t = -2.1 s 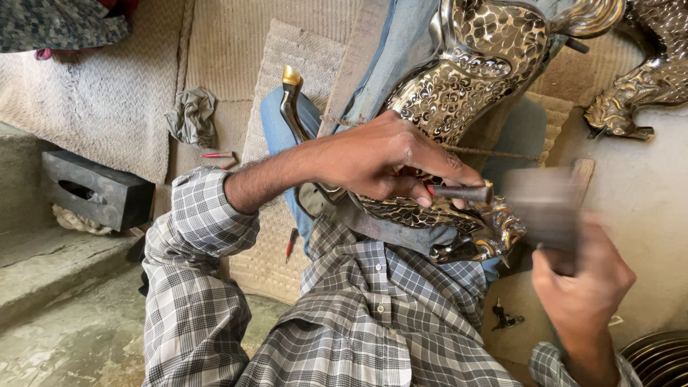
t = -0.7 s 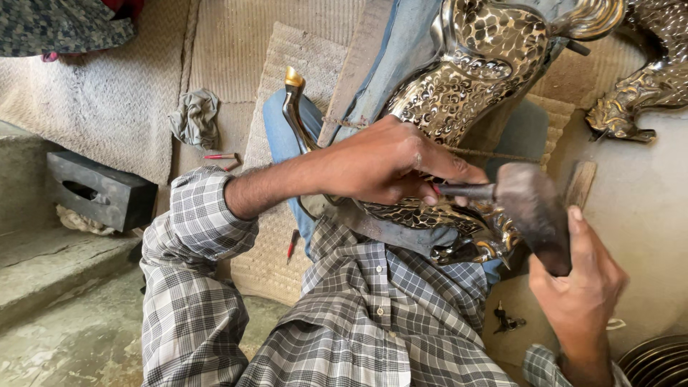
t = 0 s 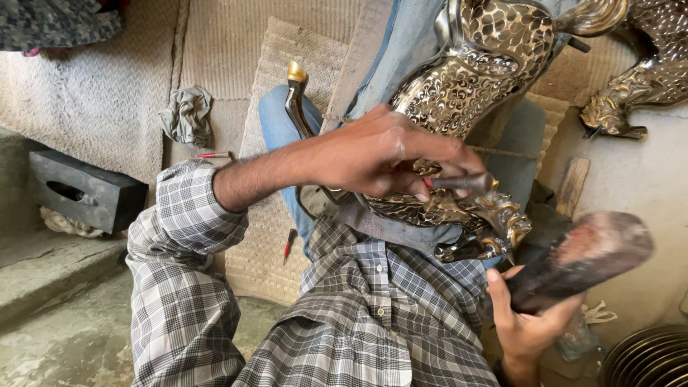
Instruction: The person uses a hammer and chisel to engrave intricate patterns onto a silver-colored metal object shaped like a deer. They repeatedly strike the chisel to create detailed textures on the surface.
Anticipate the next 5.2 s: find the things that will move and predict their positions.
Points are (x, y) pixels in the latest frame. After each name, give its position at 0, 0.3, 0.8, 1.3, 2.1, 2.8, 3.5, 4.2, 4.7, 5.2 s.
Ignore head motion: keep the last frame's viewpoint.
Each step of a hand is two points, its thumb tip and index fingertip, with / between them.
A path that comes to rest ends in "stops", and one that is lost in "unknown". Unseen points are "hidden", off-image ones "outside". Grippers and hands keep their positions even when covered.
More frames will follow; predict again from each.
dark wooden mallet: (575, 266) (609, 318) (562, 238) (606, 245) (605, 244) (609, 248) (650, 270) (592, 247) (652, 258) (586, 247)
metal chisel with red band: (456, 184) (459, 189) (459, 195) (458, 198) (458, 201) (464, 189) (461, 199) (460, 207) (461, 212) (461, 214)
left hand: (429, 193)/(477, 167) (431, 208)/(483, 179) (430, 204)/(485, 183) (425, 205)/(485, 191) (426, 213)/(484, 196) (436, 199)/(491, 176) (437, 205)/(491, 188) (427, 219)/(490, 202) (425, 222)/(490, 209) (424, 225)/(492, 213)
right hand: (496, 272)/(561, 261) (541, 276)/(651, 309) (525, 265)/(596, 246) (524, 260)/(606, 235) (530, 256)/(589, 237) (540, 256)/(609, 234) (569, 264)/(659, 269) (562, 262)/(647, 251) (566, 257)/(636, 248) (565, 257)/(630, 250)

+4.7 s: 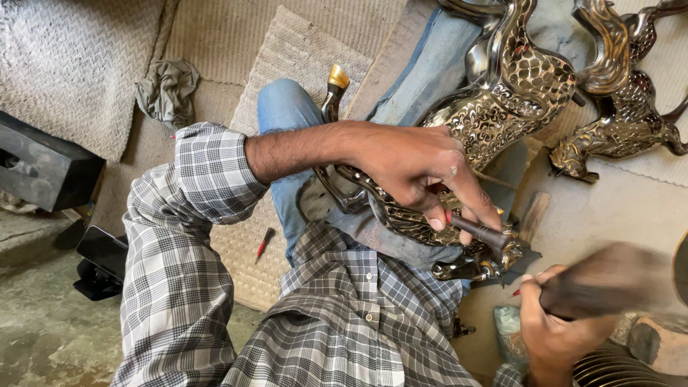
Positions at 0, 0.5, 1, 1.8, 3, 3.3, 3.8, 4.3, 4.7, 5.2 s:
dark wooden mallet: (602, 284) (552, 270) (616, 293) (576, 272) (551, 261) (630, 290) (550, 262) (642, 294) (640, 291) (651, 301)
metal chisel with red band: (475, 229) (475, 231) (476, 231) (479, 222) (473, 219) (471, 222) (469, 220) (470, 224) (472, 224) (483, 214)
left hand: (438, 235)/(504, 230) (437, 238)/(505, 233) (438, 240)/(510, 235) (446, 222)/(503, 224) (435, 228)/(502, 218) (434, 230)/(500, 220) (433, 229)/(500, 222) (433, 230)/(502, 222) (436, 232)/(501, 226) (451, 222)/(515, 210)
right hand: (532, 277)/(592, 275) (532, 278)/(589, 276) (534, 276)/(592, 273) (529, 273)/(557, 273) (542, 273)/(591, 262) (544, 274)/(599, 258) (556, 282)/(598, 268) (563, 280)/(592, 271) (565, 280)/(605, 268) (575, 273)/(626, 267)

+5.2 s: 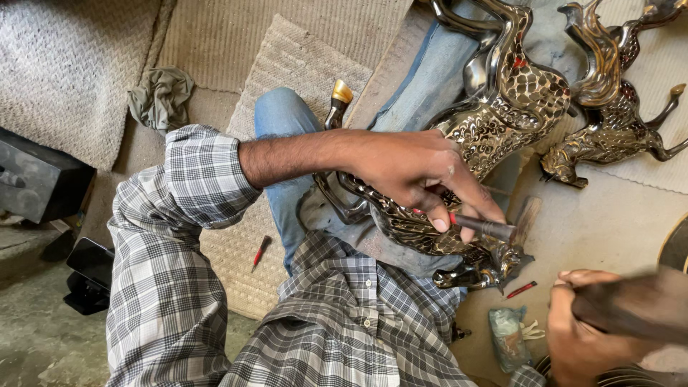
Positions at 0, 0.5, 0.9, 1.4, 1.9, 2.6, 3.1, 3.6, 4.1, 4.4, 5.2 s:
dark wooden mallet: (632, 307) (541, 264) (582, 269) (574, 275) (605, 283) (551, 264) (642, 289) (639, 322) (581, 281) (544, 289) (566, 289)
metal chisel with red band: (478, 226) (475, 227) (473, 217) (471, 220) (467, 222) (463, 221) (468, 223) (473, 228) (452, 148) (415, 90) (427, 187)
large engraved metal animal statue: (473, 135) (473, 135) (473, 135) (473, 135) (473, 135) (473, 135) (473, 135) (473, 135) (473, 135) (476, 146) (459, 149)
left hand: (447, 233)/(509, 222) (446, 235)/(505, 229) (442, 228)/(502, 210) (439, 228)/(502, 216) (434, 231)/(497, 222) (434, 231)/(495, 224) (434, 229)/(493, 226) (441, 233)/(507, 227) (462, 162)/(509, 154) (404, 104)/(438, 61) (407, 201)/(451, 188)
right hand: (562, 281)/(609, 275) (545, 287)/(587, 272) (563, 282)/(623, 281) (574, 287)/(598, 284) (570, 284)/(595, 269) (581, 285)/(599, 262) (596, 286)/(619, 263) (590, 290)/(630, 284) (545, 288)/(599, 276) (490, 285)/(538, 276) (513, 272)/(567, 277)

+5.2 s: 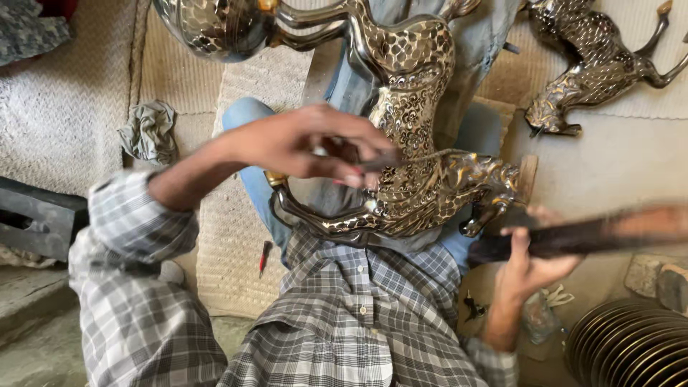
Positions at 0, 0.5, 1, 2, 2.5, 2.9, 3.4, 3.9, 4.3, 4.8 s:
dark wooden mallet: (581, 238) (571, 349) outside (510, 318) (588, 363) (548, 336) (582, 370) (509, 296) (528, 367) (536, 327)
metal chisel with red band: (373, 166) (436, 250) (421, 264) (411, 259) (417, 264) (417, 262) (422, 262) (434, 256) (430, 260) (426, 261)
left hand: (360, 184)/(395, 161) (403, 254)/(471, 259) (384, 267)/(446, 286) (379, 266)/(442, 284) (383, 266)/(440, 285) (385, 267)/(439, 283) (387, 270)/(449, 279) (400, 268)/(464, 272) (397, 263)/(458, 274) (394, 263)/(453, 274)
right hand: (517, 231)/(582, 225) (501, 310)/(562, 316) (514, 361)/(535, 358) (542, 346)/(563, 330) (545, 331)/(543, 327) (549, 333)/(570, 322) (517, 311)/(550, 313) (452, 273)/(502, 273) (495, 320)/(532, 328) (477, 299)/(504, 297)

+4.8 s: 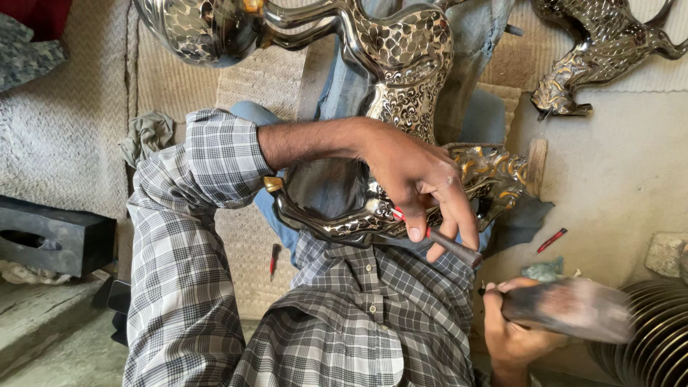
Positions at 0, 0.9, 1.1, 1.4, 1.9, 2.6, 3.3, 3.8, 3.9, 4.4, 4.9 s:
dark wooden mallet: (561, 309) (511, 282) (514, 281) (557, 313) (587, 329) (536, 294) (488, 246) (518, 274) (495, 276) (474, 256) (522, 285)
metal chisel with red band: (445, 242) (440, 242) (440, 242) (441, 240) (449, 232) (465, 209) (451, 220) (431, 232) stops
left hand: (412, 245)/(473, 254) (411, 245)/(470, 259) (411, 244)/(470, 259) (411, 243)/(470, 257) (417, 238)/(482, 244) (435, 210)/(486, 210) (426, 225)/(478, 227) (406, 235)/(457, 241) stops
right hand: (498, 284)/(526, 280) (515, 288)/(544, 284) (514, 290)/(540, 284) (520, 289)/(541, 282) (510, 275)/(538, 280) (476, 252)/(508, 250) (471, 263)/(494, 264) (470, 259)/(494, 263) (471, 260)/(500, 263) (474, 257)/(500, 259) (472, 255)/(477, 257)

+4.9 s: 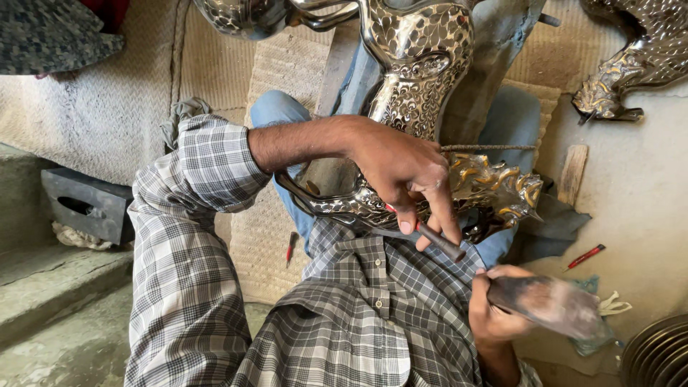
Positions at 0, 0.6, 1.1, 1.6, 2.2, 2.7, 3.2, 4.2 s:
dark wooden mallet: (540, 304) (553, 318) (494, 270) (587, 328) (495, 249) (554, 316) (558, 314) (490, 266)
metal chisel with red band: (433, 236) (433, 237) (435, 235) (453, 221) (448, 225) (463, 200) (452, 225) (445, 235)
left hand: (405, 238)/(462, 247) (405, 240)/(463, 250) (410, 236)/(465, 248) (425, 221)/(474, 217) (423, 231)/(469, 227) (436, 207)/(486, 196) (423, 229)/(478, 230) (420, 228)/(471, 240)
right hand: (486, 265)/(492, 268) (494, 271)/(507, 274) (499, 272)/(517, 273) (506, 271)/(546, 284) (480, 264)/(506, 261) (487, 262)/(504, 268) (493, 271)/(536, 281) (487, 262)/(510, 265)

